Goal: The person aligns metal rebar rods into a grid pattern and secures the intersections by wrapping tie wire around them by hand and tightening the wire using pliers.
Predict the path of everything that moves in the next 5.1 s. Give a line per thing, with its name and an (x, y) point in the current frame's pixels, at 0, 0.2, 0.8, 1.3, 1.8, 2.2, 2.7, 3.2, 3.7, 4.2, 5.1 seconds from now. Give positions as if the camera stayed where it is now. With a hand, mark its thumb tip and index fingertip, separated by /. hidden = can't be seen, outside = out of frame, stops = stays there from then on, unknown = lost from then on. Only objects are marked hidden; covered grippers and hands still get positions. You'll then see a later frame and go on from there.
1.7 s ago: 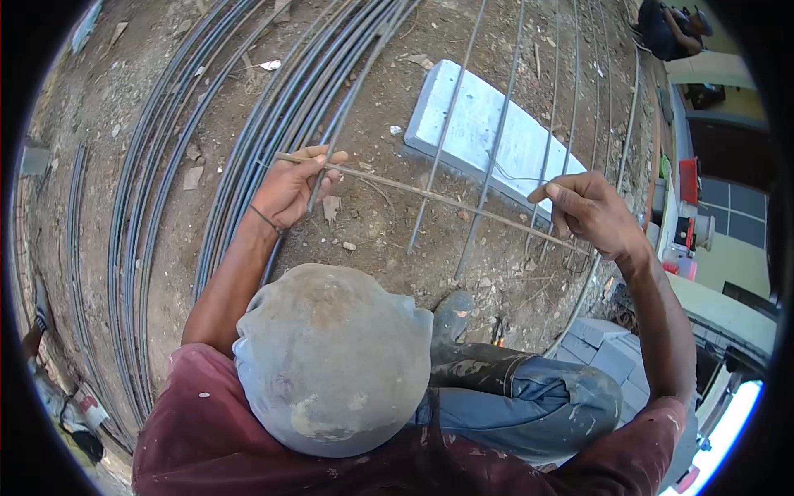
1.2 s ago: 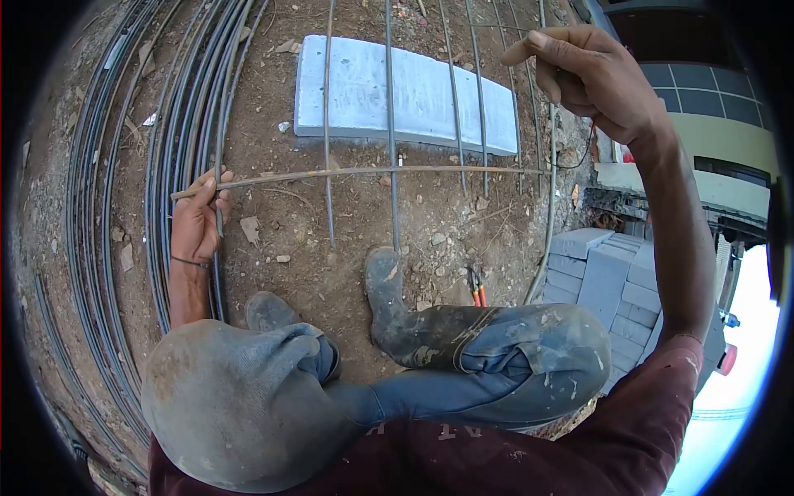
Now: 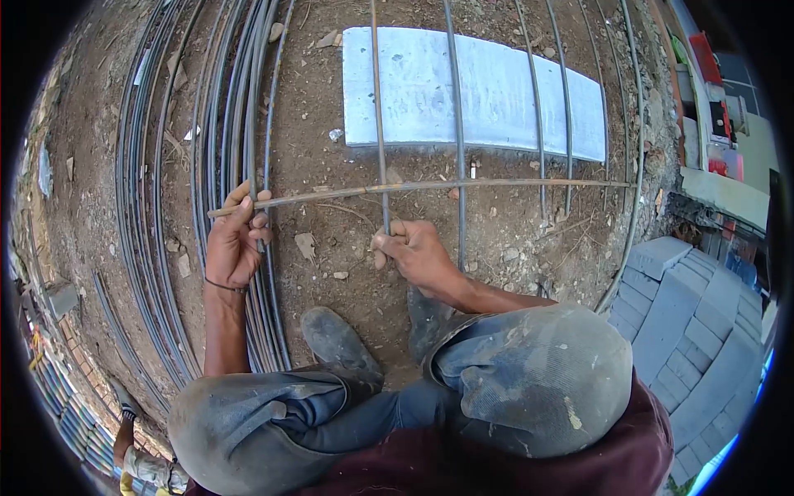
short rusty rebar crosspiece: (422, 186) (414, 186) (369, 194) (331, 196) (337, 197) (333, 198) (343, 198) (321, 201) (244, 212) (331, 218) (231, 202)
thin tie wire: (378, 223) (388, 204) (396, 228) (249, 333) (260, 188) (264, 193) (237, 193) (230, 215) (237, 222) (239, 215) (243, 204)
long steel rebar rod: (253, 99) (250, 110) (233, 87) (218, 97) (225, 92) (222, 99) (218, 92) (217, 92) (221, 78) (224, 11) (219, 83)
long steel rebar rod: (377, 87) (376, 85) (363, 28) stops
long steel rebar rod: (457, 93) (457, 93) (436, 38) (449, 28) stops
left hand: (244, 198)/(250, 179) (244, 197)/(251, 179) (228, 198)/(252, 194) (228, 193)/(248, 195) (228, 193)/(248, 195) (230, 194)/(246, 190) (231, 196)/(239, 189) (224, 196)/(239, 188) (230, 195)/(240, 190) (233, 192)/(241, 190) (242, 208)/(249, 200)
right hand: (376, 240)/(374, 248) (373, 225)/(369, 235) (435, 208)/(412, 238) (236, 297)/(253, 310) (260, 177)/(259, 187) (272, 183)/(271, 188) (238, 184)/(244, 174) (236, 205)/(238, 203) (260, 235)/(248, 224) (227, 211)/(216, 197) (247, 208)/(222, 196)

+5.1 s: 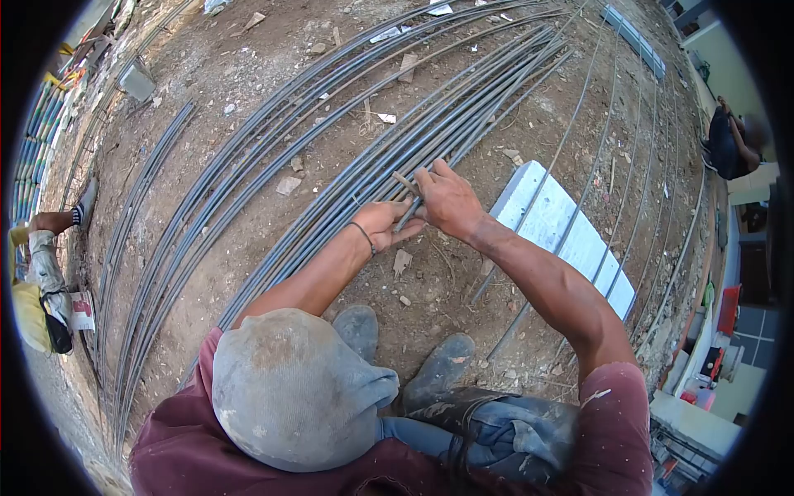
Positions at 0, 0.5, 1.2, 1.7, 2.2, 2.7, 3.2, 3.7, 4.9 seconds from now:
short rusty rebar crosspiece: (412, 188) (417, 194) (488, 253) (413, 190) (409, 184) (486, 259) (493, 254) (434, 198) (519, 273)
thin tie wire: (418, 198) (415, 201) (416, 201) (419, 201) (413, 191) (413, 196) (438, 196) (422, 202) (424, 179)
long steel rebar rod: (481, 126) (479, 128) (479, 130) (479, 128) (482, 122) (472, 124) (480, 120) (476, 121) (471, 148)
left hand: (408, 199)/(414, 199) (406, 191)/(407, 200) (407, 191)/(408, 197) (409, 217)/(412, 197) (411, 187)/(418, 193) (411, 190)/(418, 189) (419, 191)/(421, 189) (423, 189)/(425, 188) (421, 184)/(424, 182)
right hand: (422, 203)/(425, 182) (425, 208)/(426, 181) (425, 208)/(424, 192) (427, 203)/(429, 192) (420, 202)/(424, 195) (422, 195)/(417, 191) (460, 199)/(456, 197) (430, 212)/(426, 212) (543, 243)/(536, 254)

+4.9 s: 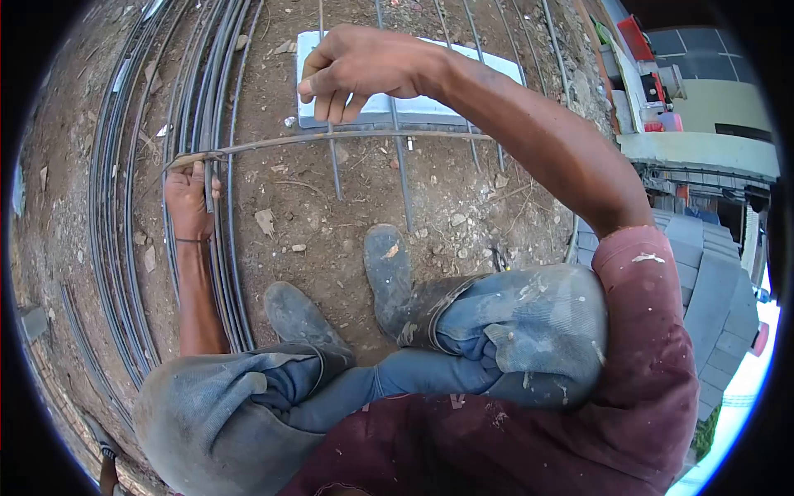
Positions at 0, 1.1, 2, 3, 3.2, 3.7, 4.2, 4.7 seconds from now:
short rusty rebar crosspiece: (360, 134) (372, 135) (224, 204) (240, 213) stops
thin tie wire: (180, 159) (188, 181) (240, 147) (236, 161) (233, 163) (234, 163) (226, 165) (228, 173)
red-handled pliers: (499, 258) hidden (370, 81) (125, 249) (124, 251) (123, 250) (122, 255) (119, 266)
long steel rebar rod: (213, 87) (216, 92) (177, 111) (170, 120) stops
left hand: (201, 157)/(205, 152) (189, 162)/(209, 165) (185, 198)/(209, 173) (222, 182)/(214, 164) stops
right hand: (309, 94)/(319, 109) (500, 280)/(513, 271) (495, 76)/(476, 59) (171, 124)/(150, 135) (167, 127)/(148, 137) (167, 125)/(148, 138) (163, 130)/(146, 137) (158, 148)/(151, 137)

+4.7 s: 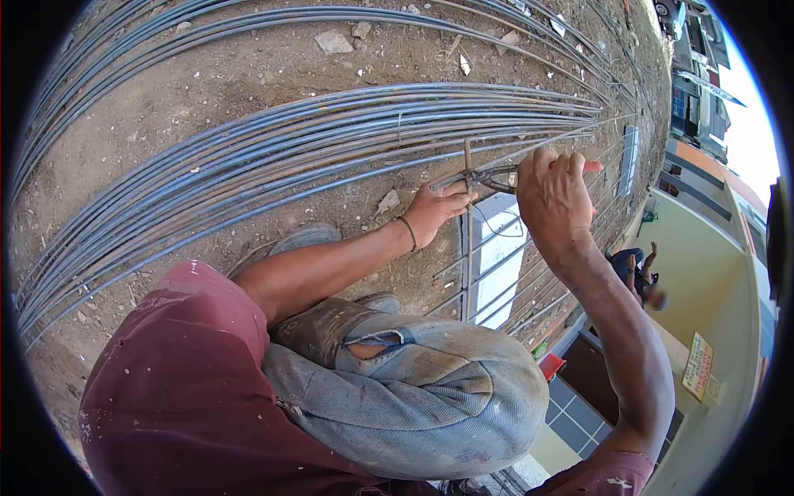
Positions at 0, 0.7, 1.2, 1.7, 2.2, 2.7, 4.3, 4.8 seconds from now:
short rusty rebar crosspiece: (470, 246) (470, 251) (466, 252) (464, 247) (466, 248) (426, 254) stops
thin tie wire: (496, 231) (524, 195) (499, 159) (513, 158) (463, 163) hidden hidden hidden
red-handled pliers: (515, 179) (521, 192) (521, 208) (520, 202) (524, 214) (522, 205) (525, 212) (514, 210)
left hand: (467, 195)/(468, 173) (481, 151)/(466, 167) (471, 164)/(475, 160) (488, 164)/(472, 164) (469, 151)/(471, 149) (515, 178)/(506, 193) (499, 158)/(515, 185) (496, 162)/(516, 182)
right hand: (538, 177)/(544, 165) (525, 203)/(540, 212) (518, 221)/(532, 234) (535, 216)/(546, 196) (529, 225)/(539, 246) (538, 240)/(548, 237) (529, 232)/(534, 240) (533, 221)/(536, 212)

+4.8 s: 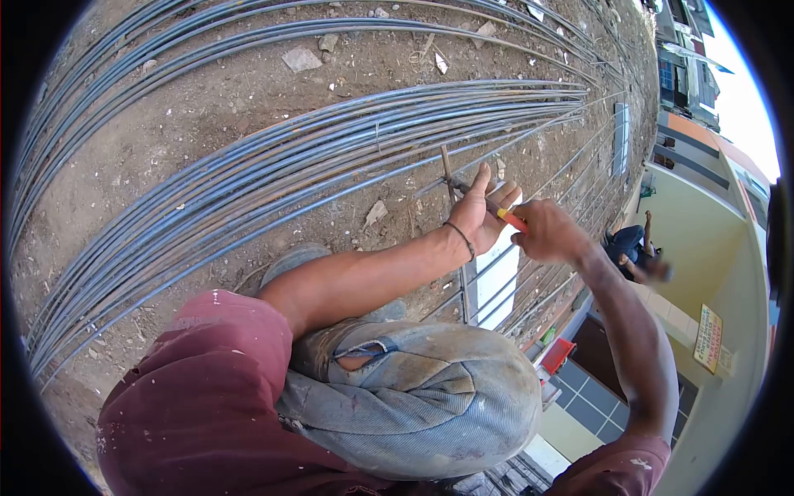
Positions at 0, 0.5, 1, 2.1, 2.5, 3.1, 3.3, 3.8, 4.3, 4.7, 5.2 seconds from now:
short rusty rebar crosspiece: (463, 273) (463, 273) (463, 273) (463, 273) (463, 273) (463, 273) (463, 273) (463, 273) (463, 273) (492, 302) (471, 287)
thin tie wire: hidden hidden (470, 287) (459, 247) (460, 234) (462, 235) (473, 232) (506, 275) hidden hidden hidden
red-handled pliers: (501, 213) (497, 284) (408, 374) hidden hidden hidden hidden hidden hidden hidden hidden
long steel rebar rod: (546, 184) (546, 184) (546, 184) (553, 236) (533, 219) (525, 221) (522, 222) (535, 245) (535, 245) (528, 238) (522, 233)
left hand: (479, 164)/(502, 183) (516, 255)/(511, 255) (483, 268)/(464, 272) (471, 241)/(467, 238) (473, 236)/(464, 230) (467, 242)/(461, 235) (480, 234)/(473, 225) (518, 281)/(499, 282) (466, 236)/(441, 232) (476, 238)/(462, 242) (470, 237)/(459, 242)
right hand: (521, 223)/(524, 212) (504, 307)/(489, 292) (424, 389)/(422, 388) (454, 261)/(448, 259) (454, 241)/(447, 236) (455, 254)/(448, 249) (452, 262)/(444, 257) (491, 293)/(476, 291) (441, 319)/(435, 316) (432, 314)/(428, 312) (461, 295)/(458, 293)

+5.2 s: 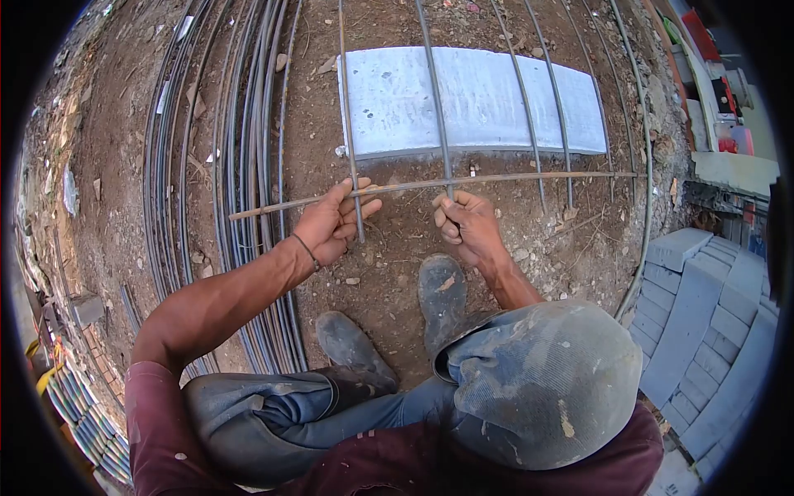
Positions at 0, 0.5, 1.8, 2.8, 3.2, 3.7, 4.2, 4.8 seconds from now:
short rusty rebar crosspiece: (434, 184) (440, 180) (446, 182) (442, 171) (442, 171) (442, 171) (402, 168) (414, 175)
thin tie wire: hidden hidden hidden hidden hidden hidden (342, 229) (357, 224)
long steel rebar rod: (524, 97) (524, 97) (511, 107) (502, 88) stops
long steel rebar rod: (560, 104) (560, 104) (560, 104) (562, 111) (564, 113) (558, 95) (528, 82) (528, 82)
left hand: (346, 178)/(364, 180) (342, 180)/(364, 182) (344, 180)/(363, 180) (324, 260)/(331, 268) (327, 261)/(336, 268) (317, 259)/(327, 261) (331, 241)/(339, 235) (340, 217)/(349, 211)
right hand: (445, 198)/(438, 203) (504, 211)/(504, 216) (517, 200)/(513, 207) (566, 188)/(579, 177) (568, 188)/(580, 175) (568, 188)/(576, 184) (382, 186)/(358, 165) (371, 176)/(369, 164)

